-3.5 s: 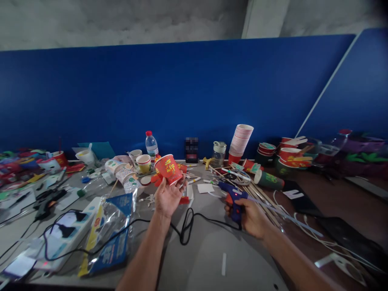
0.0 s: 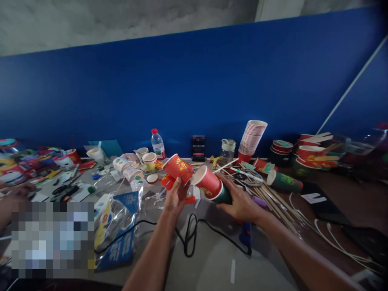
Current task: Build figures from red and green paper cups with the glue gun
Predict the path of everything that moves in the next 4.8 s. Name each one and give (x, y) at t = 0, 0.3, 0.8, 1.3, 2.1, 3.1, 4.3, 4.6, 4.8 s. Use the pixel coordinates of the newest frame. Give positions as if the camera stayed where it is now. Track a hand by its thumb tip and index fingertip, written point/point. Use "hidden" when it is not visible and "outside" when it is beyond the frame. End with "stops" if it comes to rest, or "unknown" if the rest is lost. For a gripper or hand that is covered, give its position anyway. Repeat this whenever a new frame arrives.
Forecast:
red paper cup with wooden stick: (207, 181) (203, 185) (199, 188) (197, 188) (198, 189) (204, 191) (206, 182) (199, 184) (198, 184)
green paper cup: (222, 195) (220, 200) (218, 203) (219, 206) (219, 206) (225, 214) hidden hidden hidden
left hand: (180, 176)/(180, 170) (181, 176)/(182, 168) (180, 177)/(183, 169) (180, 178)/(184, 170) (180, 179)/(186, 171) (180, 179)/(189, 171) (178, 177)/(183, 171) stops
right hand: (219, 204)/(215, 172) (218, 207)/(213, 177) (220, 203)/(208, 182) (222, 200)/(206, 183) (223, 201)/(207, 183) (208, 193)/(201, 187) (208, 191)/(212, 173) (200, 194)/(206, 172) (205, 196)/(206, 172)

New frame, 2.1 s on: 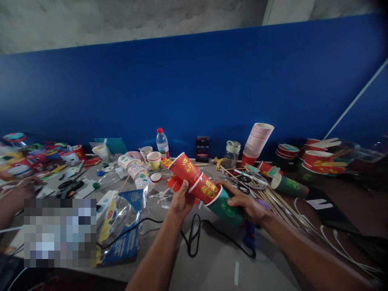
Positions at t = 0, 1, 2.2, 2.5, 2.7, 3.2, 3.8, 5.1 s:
red paper cup with wooden stick: (206, 189) (211, 191) (213, 182) (207, 184) (206, 184) (207, 181) (203, 181) (200, 180)
green paper cup: (224, 207) (231, 216) hidden hidden hidden hidden hidden hidden
right hand: (229, 202)/(213, 183) (214, 193)/(207, 187) (213, 192)/(218, 174) (205, 195)/(212, 173) (211, 196)/(212, 173) (211, 192)/(208, 175) (207, 192)/(201, 176) (206, 190)/(198, 175)

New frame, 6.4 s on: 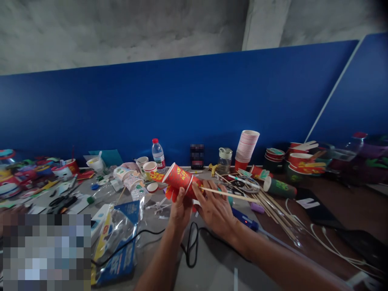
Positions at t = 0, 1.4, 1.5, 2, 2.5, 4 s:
red paper cup with cut-out decorations: (178, 178) (176, 178) (176, 178) (176, 178) (176, 178) (189, 173)
red paper cup with wooden stick: (194, 188) (192, 187) (192, 187) (192, 187) (192, 188) (202, 190)
right hand: (200, 200)/(193, 183) (199, 199)/(190, 183) (198, 199)/(190, 183) (198, 199)/(190, 183) (198, 199)/(191, 183) (205, 199)/(203, 179)

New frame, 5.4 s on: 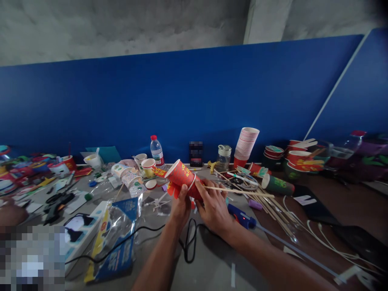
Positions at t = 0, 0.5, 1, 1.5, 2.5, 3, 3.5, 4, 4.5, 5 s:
red paper cup with cut-out decorations: (180, 175) (180, 174) (180, 174) (191, 166) (196, 150) (225, 165) (225, 166) (202, 169) (186, 164) (175, 160)
red paper cup with wooden stick: (196, 188) (195, 188) (195, 188) (201, 186) (195, 170) (213, 184) (213, 189) (203, 193) (192, 185) (185, 180)
green paper cup: hidden hidden hidden hidden (196, 196) (203, 211) (207, 215) (208, 220) (202, 206) (197, 201)
left hand: (185, 184)/(187, 175) (185, 184)/(187, 175) (185, 184)/(188, 175) (194, 190)/(188, 173) (191, 190)/(194, 184) (196, 198)/(208, 195) (198, 201)/(208, 189) (199, 191)/(205, 187) (190, 188)/(192, 181) (182, 185)/(185, 179)
right hand: (199, 198)/(195, 181) (199, 197)/(194, 180) (199, 198)/(194, 181) (202, 193)/(208, 173) (213, 197)/(207, 194) (225, 188)/(218, 175) (219, 186)/(214, 179) (209, 183)/(205, 180) (253, 217)/(249, 215) (238, 222)/(246, 210)

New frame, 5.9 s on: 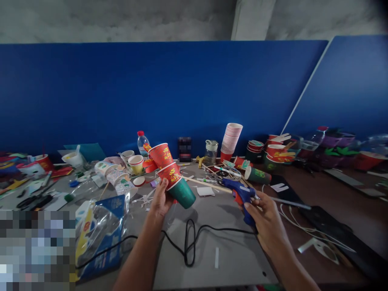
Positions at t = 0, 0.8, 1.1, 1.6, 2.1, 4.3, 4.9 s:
blue hot glue gun: (244, 196) (238, 199) (228, 193) (213, 182) (215, 185) (219, 219) (219, 219)
red paper cup with cut-out decorations: (161, 156) (159, 156) (158, 155) (164, 156) (165, 156) (156, 155) (151, 158)
green paper cup: (182, 193) (180, 193) (179, 193) (182, 195) (186, 193) hidden (205, 199)
left hand: (168, 178)/(171, 176) (165, 177)/(170, 173) (162, 176)/(169, 173) (168, 178)/(172, 177) (169, 179)/(172, 177) (166, 179)/(169, 173) (158, 175)/(164, 170)
right hand: (245, 201)/(254, 192) (240, 198)/(237, 197) (231, 195)/(227, 195) (214, 191)/(212, 193) (212, 191)/(210, 189) unknown

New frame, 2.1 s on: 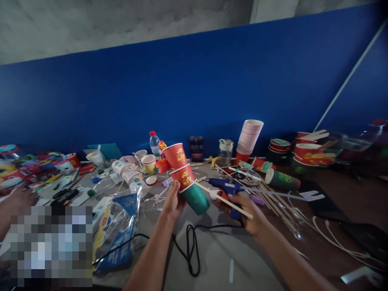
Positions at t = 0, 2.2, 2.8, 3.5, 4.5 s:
blue hot glue gun: (230, 192) (234, 234) stops
red paper cup with cut-out decorations: (175, 156) (166, 156) (162, 158) (161, 158) (165, 159)
green paper cup: (196, 198) hidden (218, 210) (215, 204) (202, 220)
left hand: (179, 180)/(183, 178) (176, 180)/(179, 174) (169, 176)/(174, 171) (169, 176)/(174, 170) (174, 177)/(178, 170)

